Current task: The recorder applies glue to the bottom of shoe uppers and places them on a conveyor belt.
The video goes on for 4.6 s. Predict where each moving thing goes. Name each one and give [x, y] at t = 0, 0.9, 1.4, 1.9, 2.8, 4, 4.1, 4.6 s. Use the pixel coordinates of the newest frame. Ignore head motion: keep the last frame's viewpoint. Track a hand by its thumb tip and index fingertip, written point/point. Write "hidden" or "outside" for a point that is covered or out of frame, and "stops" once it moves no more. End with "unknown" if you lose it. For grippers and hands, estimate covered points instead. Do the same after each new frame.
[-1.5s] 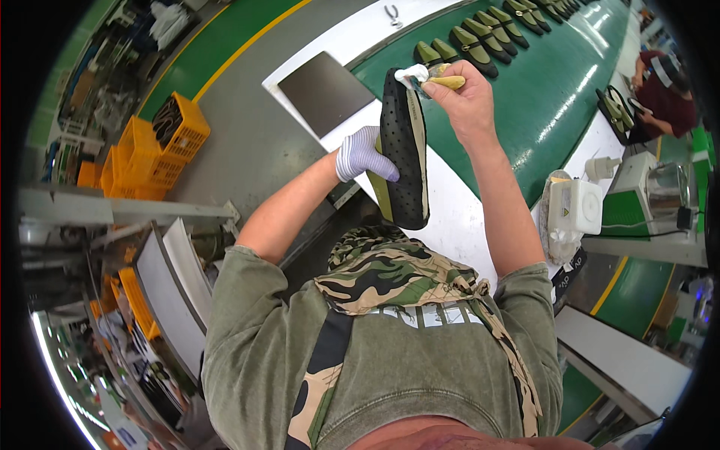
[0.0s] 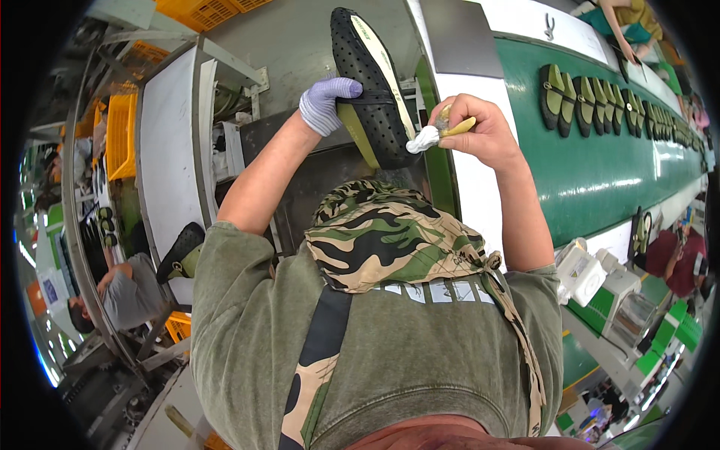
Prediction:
yellow-handled glue applicator with white pad: [439, 133] [521, 110] [557, 159] [579, 215] [593, 168] [609, 186] [613, 186] [598, 175]
black shoe upper on green last: [371, 90] [161, 195] hidden hidden hidden hidden hidden [234, 243]
black shoe upper on green last: [550, 96] [550, 96] [550, 96] [540, 100] [565, 104] [563, 162] stops
left hand: [354, 89]/[373, 80] [140, 194]/[150, 187] [381, 34]/[374, 14] [536, 94]/[546, 100] [551, 130]/[575, 122] [551, 176]/[575, 161] [547, 177]/[571, 162] [561, 151]/[567, 156]
right hand: [440, 143]/[454, 129] [522, 107]/[524, 106] [563, 159]/[561, 163] [582, 224]/[578, 219] [595, 172]/[596, 178] [611, 189]/[612, 192] [616, 190]/[616, 192] [594, 182]/[601, 188]

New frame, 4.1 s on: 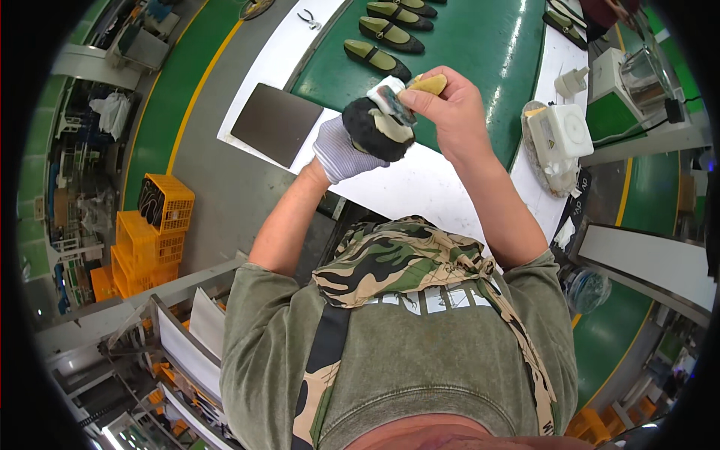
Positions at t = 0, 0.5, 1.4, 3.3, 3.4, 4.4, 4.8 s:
yellow-handled glue applicator with white pad: [403, 96] [383, 112] [362, 199] [493, 153] [503, 163] [570, 181] [563, 196]
black shoe upper on green last: [377, 129] [358, 146] [321, 190] hidden hidden hidden hidden
black shoe upper on green last: [377, 60] [377, 60] [377, 60] [375, 73] [377, 75] [362, 107] [407, 89]
left hand: [388, 153]/[385, 117] [339, 151]/[368, 127] [298, 182]/[322, 163] [361, 83]/[380, 67] [363, 82]/[382, 69] [349, 98]/[359, 101] [396, 95]/[400, 81]
right hand: [407, 94]/[416, 90] [388, 123]/[402, 112] [373, 206]/[379, 184] [502, 156]/[503, 158] [512, 167]/[512, 169] [568, 191]/[569, 189] [569, 198]/[572, 201]

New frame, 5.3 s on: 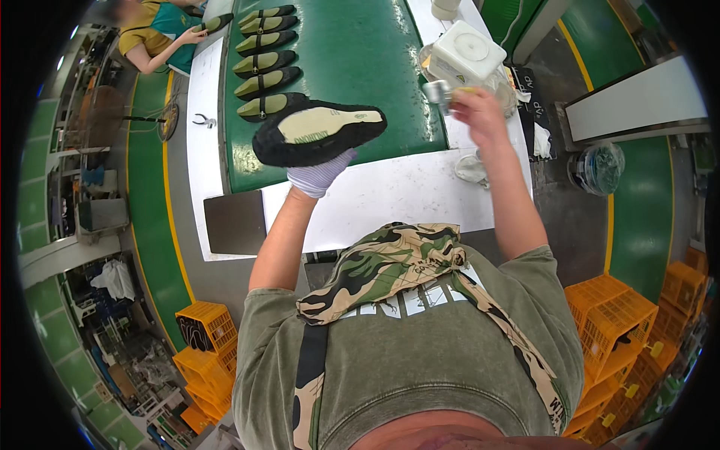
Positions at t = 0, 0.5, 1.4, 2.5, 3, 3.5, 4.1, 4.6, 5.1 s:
yellow-handled glue applicator with white pad: [446, 94] [364, 114] [251, 143] [222, 256] [265, 296] [260, 279] [255, 253] [283, 186] [317, 153]
black shoe upper on green last: [318, 129] [307, 174] [290, 204] [249, 303] [245, 322] [240, 325] [213, 438] outside hidden
left hand: [355, 151]/[336, 118] [345, 164]/[341, 139] [331, 219]/[308, 181] [257, 299]/[255, 266] [254, 313]/[250, 290] [257, 317]/[250, 297] [211, 442]/[205, 433] outside [194, 337]/[182, 339]
right hand: [458, 92]/[459, 91] [370, 108]/[375, 104] [255, 141]/[257, 124] [231, 259]/[227, 249] [272, 297]/[265, 286] [266, 280]/[259, 271] [254, 251]/[250, 242] [284, 181]/[284, 173] [320, 145]/[324, 143]

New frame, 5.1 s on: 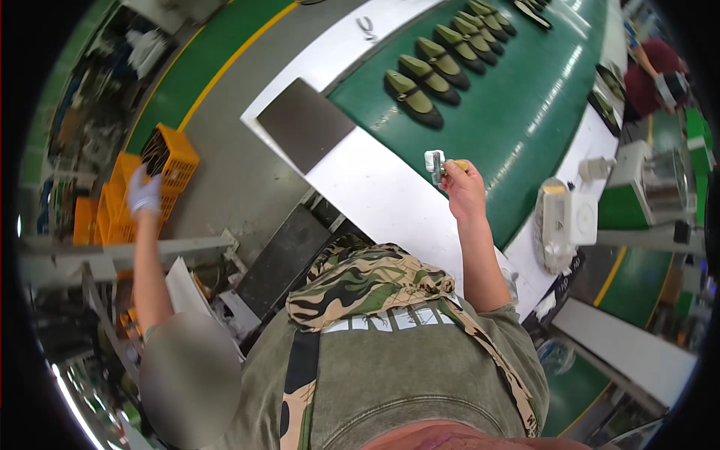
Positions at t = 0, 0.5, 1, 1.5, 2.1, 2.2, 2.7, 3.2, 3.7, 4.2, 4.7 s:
yellow-handled glue applicator with white pad: [441, 165] [491, 218] [493, 214] [445, 117] [445, 149] [461, 149] [482, 165] [489, 147] [453, 194] [356, 166] [273, 272]
black shoe upper on green last: [413, 99] [410, 93] [404, 68] [377, 110] [417, 169] [432, 179] [457, 189] [459, 237] [433, 249] [322, 266] [214, 283]
left hand: [159, 178]/[146, 168] [397, 111]/[415, 100] [395, 93]/[397, 84] [383, 141]/[396, 114] [407, 163]/[413, 132] [414, 165]/[419, 132] [436, 203]/[449, 169] [426, 206]/[449, 187] [392, 188]/[417, 185] [317, 209]/[347, 197] [228, 245]/[246, 232]
right hand: [451, 164]/[453, 166] [497, 221]/[500, 224] [499, 217]/[501, 220] [447, 119]/[456, 119] [451, 152]/[460, 146] [462, 152]/[471, 148] [488, 164]/[494, 161] [489, 155]/[503, 154] [454, 203]/[469, 197] [358, 180]/[373, 173] [280, 277]/[284, 263]

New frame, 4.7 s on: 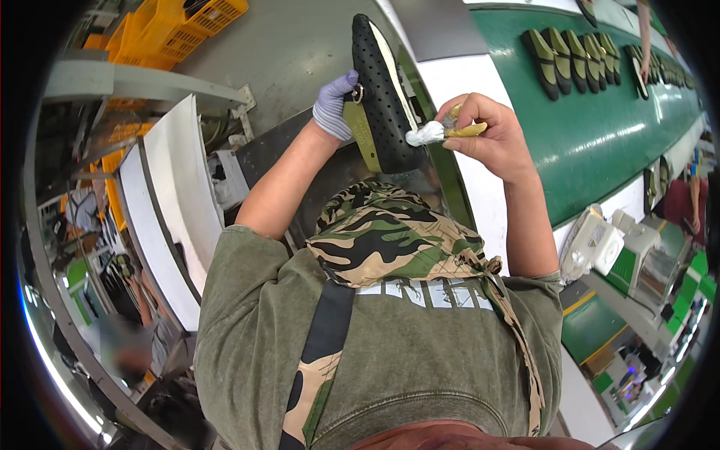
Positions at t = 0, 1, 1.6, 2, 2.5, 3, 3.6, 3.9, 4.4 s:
yellow-handled glue applicator with white pad: [441, 132] [357, 73] [410, 68] [505, 99] [565, 173] [551, 198] [586, 127] [593, 108] [604, 141]
black shoe upper on green last: [380, 96] [151, 196] [199, 291] hidden hidden hidden hidden hidden hidden
black shoe upper on green last: [541, 62] [541, 62] [541, 62] [541, 62] [541, 62] [529, 69] [559, 53] [569, 78] [586, 119]
left hand: [351, 72]/[381, 72] [165, 183]/[170, 167] [175, 314]/[174, 313] [219, 140]/[205, 134] [506, 75]/[516, 54] [525, 68]/[528, 68] [547, 80]/[566, 67] [569, 97]/[591, 89] [585, 135]/[604, 128]
right hand: [448, 143]/[468, 131] [361, 75]/[372, 63] [415, 66]/[422, 59] [513, 94]/[512, 94] [570, 174]/[569, 178] [559, 205]/[555, 208] [590, 129]/[590, 137] [594, 107]/[596, 116] [605, 139]/[606, 145]

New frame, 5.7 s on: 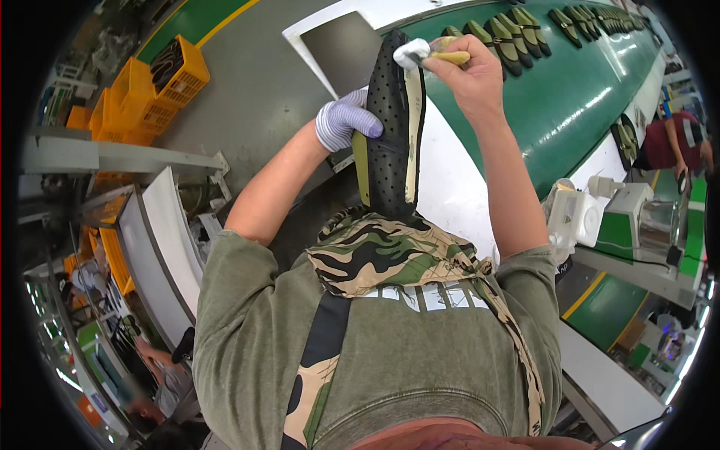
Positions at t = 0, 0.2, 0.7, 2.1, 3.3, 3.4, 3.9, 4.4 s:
yellow-handled glue applicator with white pad: [426, 54] [352, 97] [268, 134] [299, 94] [489, 135] [491, 139] [492, 136] [487, 122]
black shoe upper on green last: [393, 124] [332, 122] [250, 143] [172, 318] hidden hidden hidden hidden
left hand: [377, 133]/[407, 107] [315, 120]/[340, 105] [235, 140]/[254, 126] [167, 320]/[175, 319] [473, 132]/[479, 122] [479, 130]/[481, 124] [489, 119]/[489, 116] [482, 103]/[483, 100]
right hand: [426, 71]/[441, 66] [358, 104]/[372, 97] [276, 143]/[281, 127] [306, 83]/[312, 82] [489, 124]/[488, 129] [494, 127]/[492, 133] [501, 121]/[499, 131] [496, 106]/[496, 120]

